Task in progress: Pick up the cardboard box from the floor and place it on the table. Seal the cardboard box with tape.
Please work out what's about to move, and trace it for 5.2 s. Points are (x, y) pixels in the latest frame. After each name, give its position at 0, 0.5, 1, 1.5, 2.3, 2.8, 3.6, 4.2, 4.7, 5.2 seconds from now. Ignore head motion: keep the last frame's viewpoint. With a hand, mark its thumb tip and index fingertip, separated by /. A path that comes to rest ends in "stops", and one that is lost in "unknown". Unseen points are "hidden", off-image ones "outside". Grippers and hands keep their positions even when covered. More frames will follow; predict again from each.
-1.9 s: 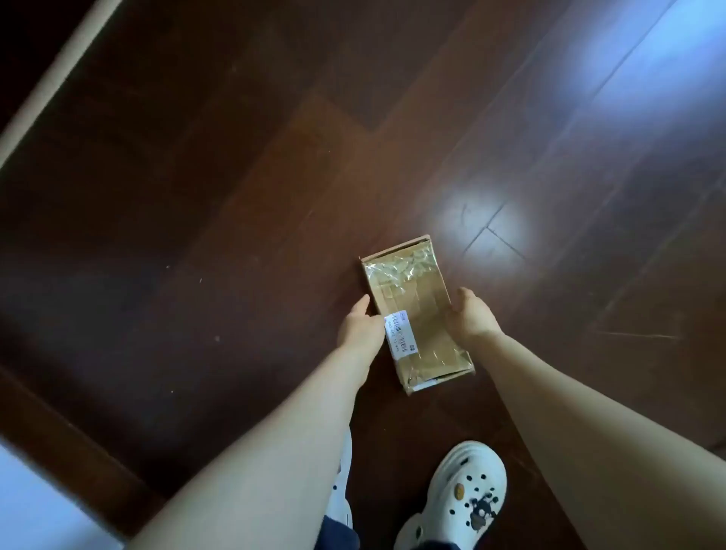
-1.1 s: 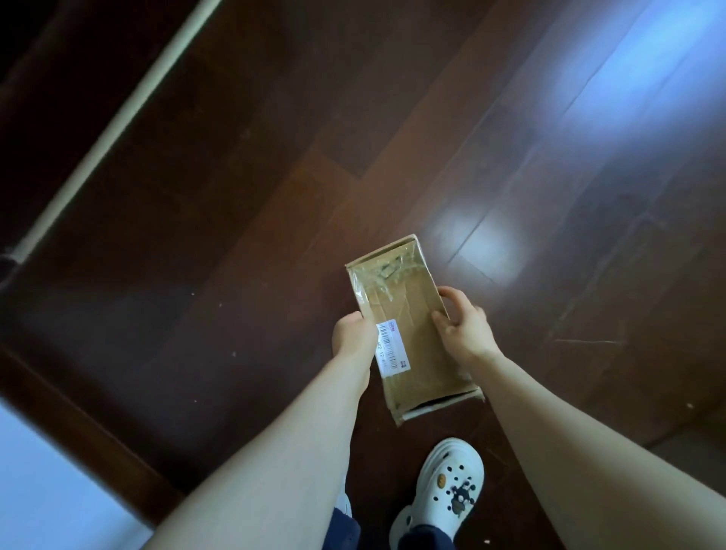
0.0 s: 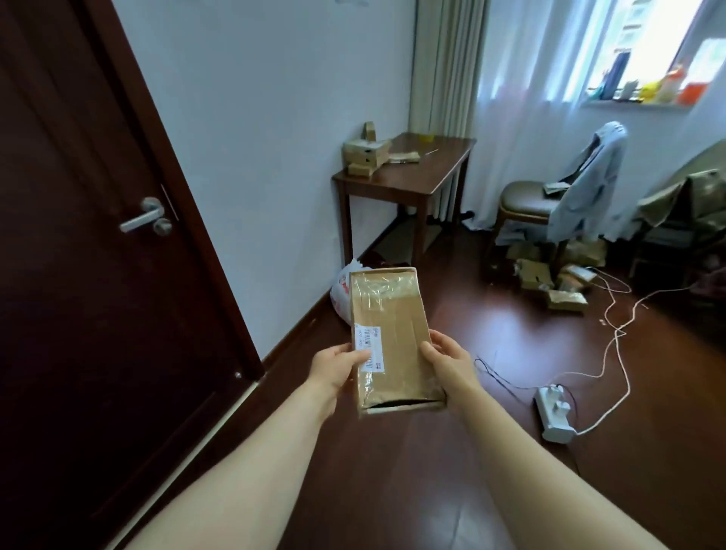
long taped cardboard box with barcode label: (395, 338) (416, 255) (413, 210) (447, 174) (474, 145) (460, 141) (432, 123) (413, 121) (411, 125) (413, 144)
left hand: (371, 359)/(372, 350) (396, 262)/(397, 260) (396, 214)/(397, 214) (434, 170)/(436, 176) (460, 151)/(458, 152) (448, 139)/(445, 148) (432, 125)/(430, 123) (411, 119)/(409, 126) (416, 129)/(413, 127) (415, 150)/(418, 157)
right hand: (420, 345)/(417, 335) (439, 261)/(437, 250) (428, 214)/(429, 208) (461, 176)/(464, 176) (476, 152)/(481, 156) (463, 146)/(466, 150) (440, 122)/(437, 122) (426, 126)/(424, 119) (418, 123)/(410, 126) (415, 138)/(410, 139)

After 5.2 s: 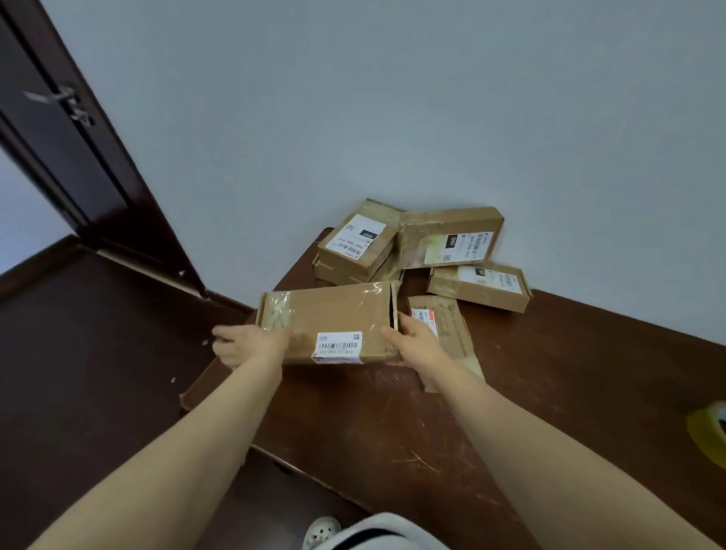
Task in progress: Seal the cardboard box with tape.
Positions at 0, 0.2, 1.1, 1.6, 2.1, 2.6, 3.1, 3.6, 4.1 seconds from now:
long taped cardboard box with barcode label: (328, 323) (319, 359) (337, 414) (332, 433) (330, 437) (332, 437) (333, 439) (332, 438) (337, 443)
left hand: (291, 332)/(219, 334) (336, 352)/(314, 309) (389, 376)/(404, 347) (391, 387)/(395, 376) (392, 384)/(402, 380) stops
right hand: (382, 329)/(377, 317) (372, 353)/(373, 336) (393, 397)/(401, 387) (400, 396)/(399, 387) (401, 388)/(399, 381) (402, 391)/(401, 387) (407, 398)/(405, 397) (404, 389)/(401, 388) (405, 395)/(408, 385)

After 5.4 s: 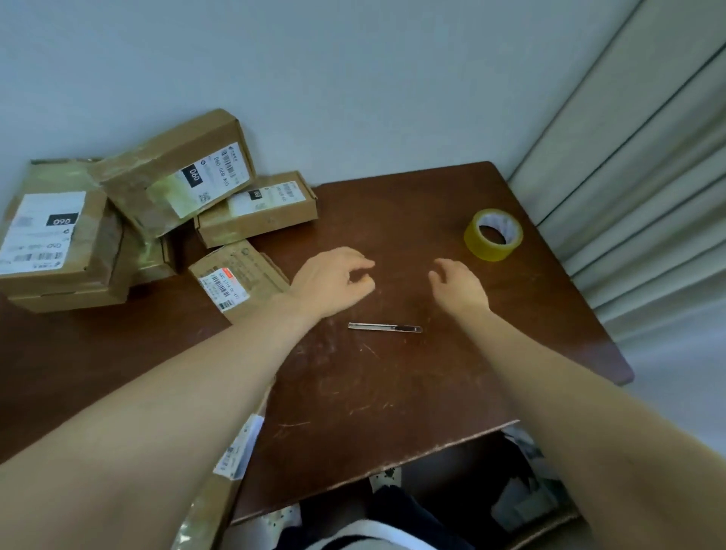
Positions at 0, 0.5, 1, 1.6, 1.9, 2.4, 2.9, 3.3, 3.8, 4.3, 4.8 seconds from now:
yellowish roll of packing tape: (493, 235) (496, 232) (384, 236) (268, 301) (248, 304) (249, 313) (231, 348) (242, 345) (271, 355) (264, 362) (300, 366)
left hand: (371, 275)/(375, 263) (420, 257)/(419, 248) (367, 243)/(366, 242) (252, 302)/(259, 279) (229, 302)/(239, 303) (240, 347)/(251, 322) (209, 303)/(206, 283) (192, 296)/(200, 295) (199, 306)/(211, 320) (215, 338)/(205, 318) (184, 346)/(162, 331)
right hand: (433, 269)/(437, 257) (491, 254)/(488, 240) (385, 271)/(383, 252) (267, 326)/(261, 301) (263, 352)/(254, 331) (233, 321)/(231, 307) (233, 373)/(219, 356) (226, 345)/(227, 346) (219, 327)/(236, 350) (236, 351)/(238, 359) (253, 349)/(284, 362)

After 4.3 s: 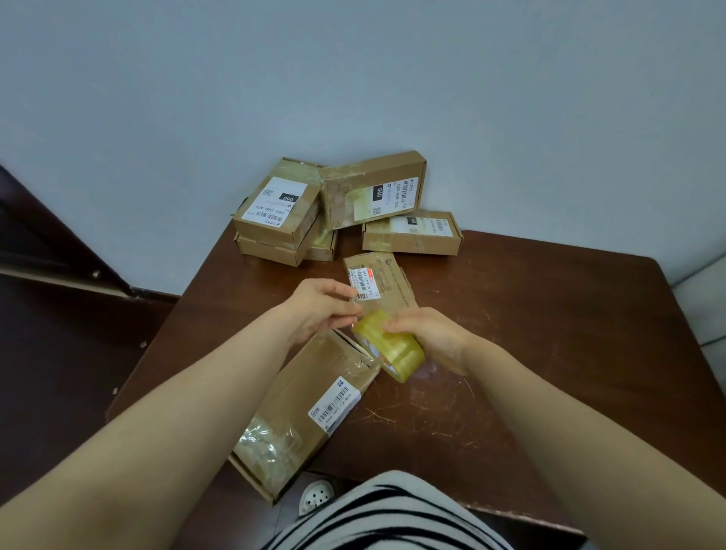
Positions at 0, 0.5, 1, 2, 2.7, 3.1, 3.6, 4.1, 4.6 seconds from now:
long taped cardboard box with barcode label: (303, 409) (303, 409) (303, 409) (309, 415) (297, 416) (297, 415) (298, 423) (299, 410) (296, 408)
yellowish roll of packing tape: (389, 345) (410, 366) (403, 365) (399, 370) (393, 369) (394, 370) (401, 382) (465, 430) (410, 363)
left hand: (359, 311)/(356, 294) (328, 311)/(318, 294) (325, 319)/(314, 303) (322, 317)/(325, 307) (342, 357)/(360, 330) (341, 353)/(361, 329) (355, 355)/(359, 347) (340, 338)/(341, 333) (346, 314)/(367, 314)
right hand: (376, 324)/(374, 332) (380, 334)/(398, 356) (370, 331)/(386, 352) (368, 336)/(380, 354) (369, 339)/(380, 357) (365, 335)/(387, 357) (370, 345)/(392, 352) (425, 391)/(446, 404) (385, 331)/(383, 330)

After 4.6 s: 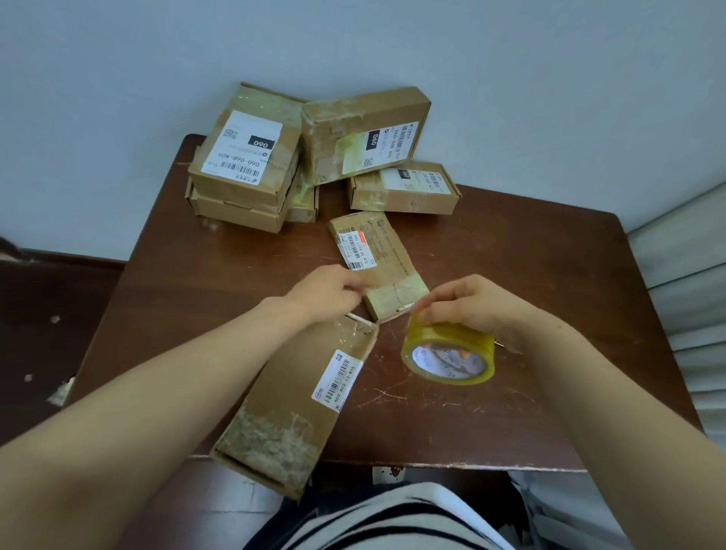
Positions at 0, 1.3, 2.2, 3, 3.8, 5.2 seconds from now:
yellowish roll of packing tape: (448, 352) (444, 351) (406, 345) (386, 337) (388, 341) (417, 362)
left hand: (350, 291)/(372, 287) (342, 285)/(343, 288) (311, 280)/(303, 272) (305, 294)/(316, 285) (334, 309)/(338, 301) (334, 310)/(356, 307)
right hand: (415, 316)/(411, 315) (407, 309)/(411, 314) (377, 305)/(383, 309) (365, 307)/(368, 307) (363, 308)/(373, 312) (383, 324)/(403, 335)

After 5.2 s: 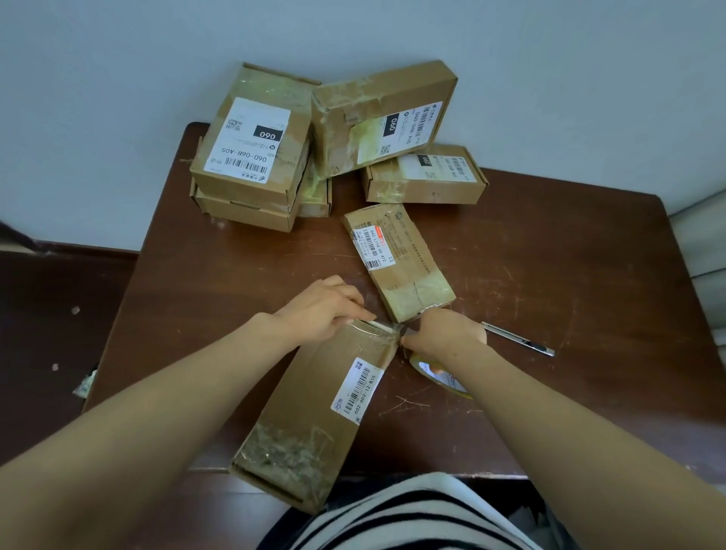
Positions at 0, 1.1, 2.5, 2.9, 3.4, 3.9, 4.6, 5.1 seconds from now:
long taped cardboard box with barcode label: (318, 409) (317, 403) (311, 411) (310, 412) (317, 412) (317, 427) (268, 392) (275, 412)
yellowish roll of packing tape: (441, 371) (432, 368) (427, 369) (425, 368) (427, 368) (441, 375) (411, 389) (376, 353)
left hand: (352, 315)/(375, 312) (397, 331)/(406, 324) (380, 325)/(390, 318) (356, 322)/(360, 314) (385, 358)/(363, 290) (394, 377)/(386, 327) (360, 389)/(349, 310) (333, 330)/(333, 267)
right hand: (404, 328)/(426, 342) (405, 333)/(420, 340) (407, 332)/(417, 339) (407, 336)/(416, 340) (408, 335)/(414, 334) (407, 340)/(413, 346) (364, 351)/(390, 368) (350, 323)/(347, 325)

